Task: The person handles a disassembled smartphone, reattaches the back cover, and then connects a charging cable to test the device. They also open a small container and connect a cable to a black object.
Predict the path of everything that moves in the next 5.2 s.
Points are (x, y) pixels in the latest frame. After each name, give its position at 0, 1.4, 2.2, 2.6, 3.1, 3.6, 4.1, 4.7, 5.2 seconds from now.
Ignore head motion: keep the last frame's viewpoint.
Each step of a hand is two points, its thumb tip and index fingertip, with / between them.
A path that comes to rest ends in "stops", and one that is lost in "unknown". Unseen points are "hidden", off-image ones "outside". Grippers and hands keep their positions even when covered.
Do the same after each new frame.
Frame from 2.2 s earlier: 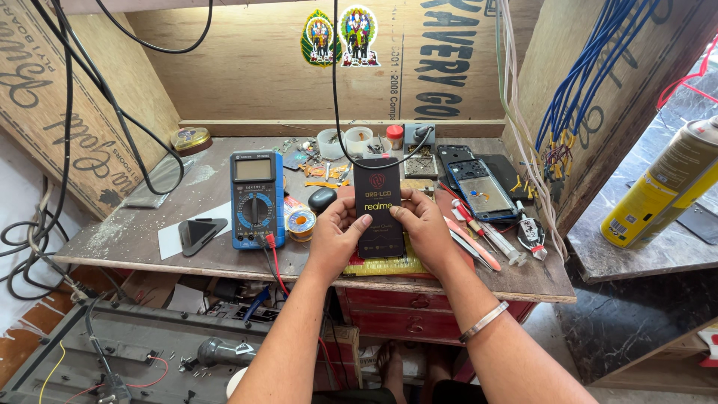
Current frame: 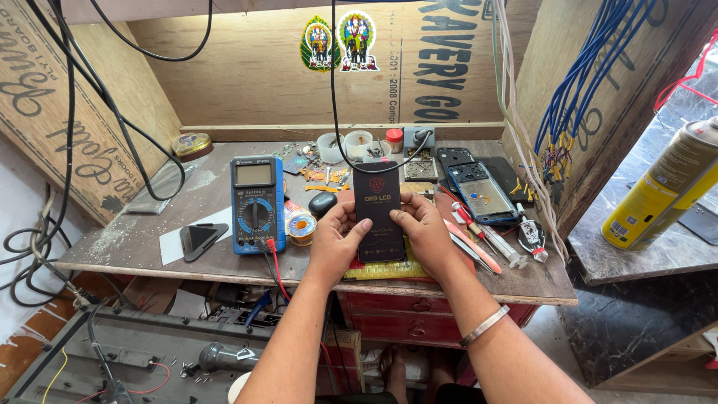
black smartphone: (378, 211) (379, 210) (382, 198) (376, 197) (378, 200) (379, 198) (380, 197) (378, 203) (378, 203)
right hand: (393, 213)/(387, 198) (394, 211)/(388, 197) (394, 207)/(391, 191) (401, 203)/(386, 196) (405, 203)/(391, 203) (404, 200)/(392, 201) (406, 201)/(392, 201) (404, 207)/(389, 206) (404, 207)/(389, 205)

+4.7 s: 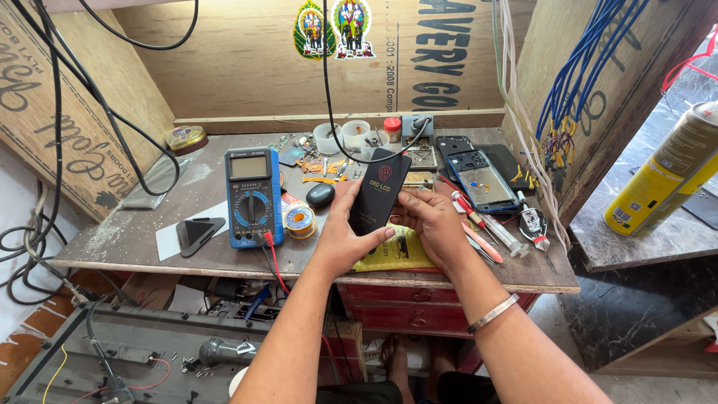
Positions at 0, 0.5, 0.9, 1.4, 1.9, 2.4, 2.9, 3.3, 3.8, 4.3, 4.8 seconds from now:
black smartphone: (379, 192) (379, 192) (379, 191) (378, 192) (378, 192) (378, 192) (380, 193) (384, 213) (364, 219) stops
left hand: (393, 232)/(370, 176) (392, 233)/(368, 177) (393, 233)/(368, 177) (392, 234)/(367, 178) (391, 234)/(369, 177) (391, 234)/(368, 179) (394, 231)/(365, 179) (376, 217)/(374, 197) (360, 219)/(358, 191) (359, 224)/(354, 207) (362, 225)/(356, 205)
right hand: (406, 195)/(390, 195) (406, 196)/(390, 194) (406, 196)/(390, 195) (404, 196)/(390, 196) (404, 195)/(389, 196) (405, 196)/(390, 197) (397, 200)/(390, 192) (397, 197)/(387, 191) (435, 211)/(437, 202) (581, 344)/(589, 326) (569, 293)/(566, 282)

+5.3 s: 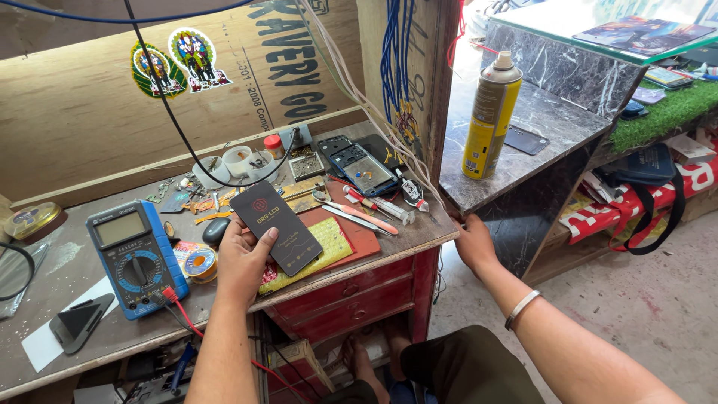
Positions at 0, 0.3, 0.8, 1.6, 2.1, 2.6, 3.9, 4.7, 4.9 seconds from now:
black smartphone: (276, 228) (274, 228) (273, 227) (275, 227) (275, 227) (270, 223) (233, 222) stops
white charging cable: hidden (457, 228) (458, 233) (476, 216) (468, 237) (444, 255) (306, 303) stops
left hand: (274, 230)/(265, 213) (272, 230)/(262, 215) (272, 230)/(262, 215) (273, 230)/(264, 214) (274, 230)/(262, 213) (265, 224)/(257, 210) (244, 224)/(224, 214) stops
right hand: (447, 215)/(450, 213) (447, 230)/(457, 229) (472, 236)/(469, 237) (482, 242)/(492, 247) (512, 309)/(510, 319) (537, 305)/(539, 287) (280, 251)/(278, 242) (275, 254)/(277, 250) (282, 246)/(285, 251)

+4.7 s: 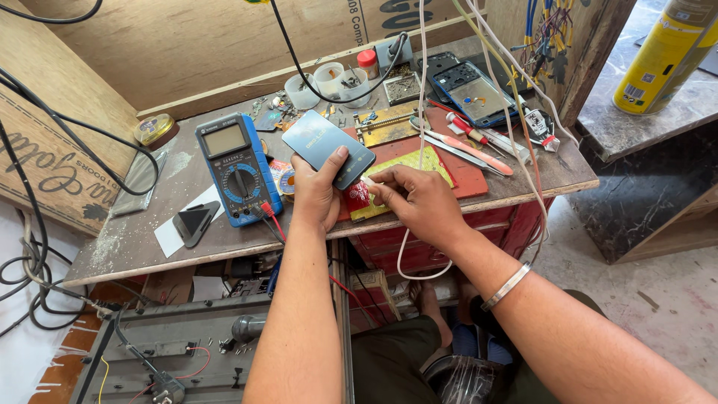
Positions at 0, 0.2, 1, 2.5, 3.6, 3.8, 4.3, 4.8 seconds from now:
black smartphone: (328, 150) (328, 151) (325, 151) (327, 144) (363, 155) (364, 152) (378, 150) (382, 148)
white charging cable: (404, 245) (407, 248) (411, 251) (433, 245) (464, 107) (460, 108) (467, 139) (465, 221)
left hand: (340, 151)/(318, 140) (340, 150)/(317, 141) (339, 153)/(315, 141) (347, 148)/(315, 132) (380, 156)/(350, 128) (382, 155)/(354, 126) (370, 141)/(362, 123) (335, 139)/(322, 129)
right hand: (374, 187)/(375, 182) (382, 180)/(383, 185) (377, 178)/(379, 187) (422, 173)/(434, 157) (391, 132)/(394, 110) (385, 144)/(384, 117) (390, 143)/(378, 125) (396, 138)/(384, 122)

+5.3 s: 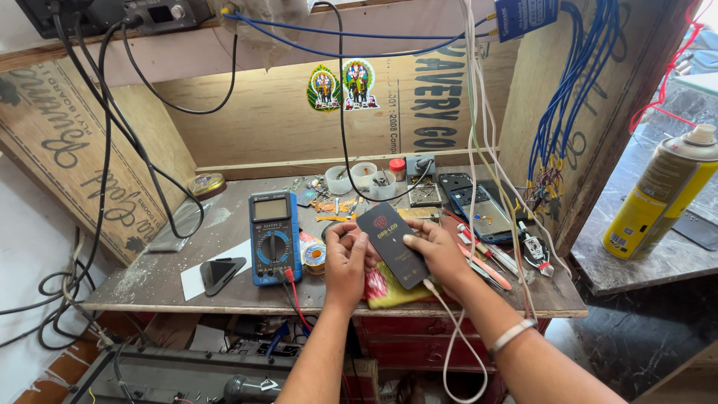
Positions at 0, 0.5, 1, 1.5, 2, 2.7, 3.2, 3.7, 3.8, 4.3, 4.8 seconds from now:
black smartphone: (396, 245) (394, 239) (400, 230) (428, 237) (407, 247) (394, 245) (397, 246) (432, 220) (433, 220) (404, 225) (404, 229)
white charging cable: (449, 357) (442, 352) (435, 350) (480, 361) (452, 369) (435, 372) (435, 369) (448, 355) (457, 353) (421, 353) (417, 350)
yellow and red padded packet: (402, 286) (402, 286) (402, 286) (400, 298) (384, 255) (375, 248) (377, 247) (415, 230) (418, 230) (389, 231) (389, 235)
left hand: (359, 236)/(353, 229) (339, 236)/(338, 235) (370, 250)/(359, 245) (392, 311)/(374, 273) (386, 260)/(399, 256) (393, 252)/(398, 246) (390, 251)/(395, 246) (387, 249)/(396, 251) (389, 251)/(394, 253) (390, 252)/(389, 253) (387, 253)/(386, 254)
right hand: (406, 238)/(399, 225) (402, 230)/(394, 217) (411, 225)/(402, 213) (445, 233)/(435, 220) (423, 243)/(419, 233) (400, 244)/(410, 234) (404, 247)/(413, 230) (440, 220)/(451, 209) (441, 220)/(454, 208) (408, 222)/(423, 210) (413, 234)/(420, 220)

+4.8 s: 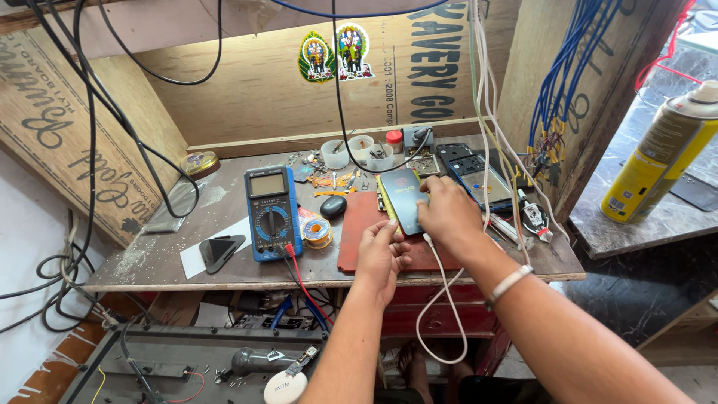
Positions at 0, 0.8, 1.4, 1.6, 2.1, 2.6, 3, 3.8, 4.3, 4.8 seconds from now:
left hand: (391, 222)/(390, 224) (393, 228)/(392, 226) (373, 194)/(372, 200) (377, 205)/(374, 210) (380, 207)/(375, 212) (388, 210)/(383, 218) (390, 212)/(386, 218) (376, 204)/(371, 201) (373, 192)/(369, 187) (379, 188)/(375, 184)
right hand: (417, 203)/(424, 189) (612, 183)/(623, 180) (600, 182)/(597, 182) (601, 180)/(597, 184) (602, 179)/(596, 184) (598, 181)/(593, 186) (596, 181)/(592, 186) (582, 173)/(577, 179) (580, 166)/(576, 171) (591, 164)/(587, 169)

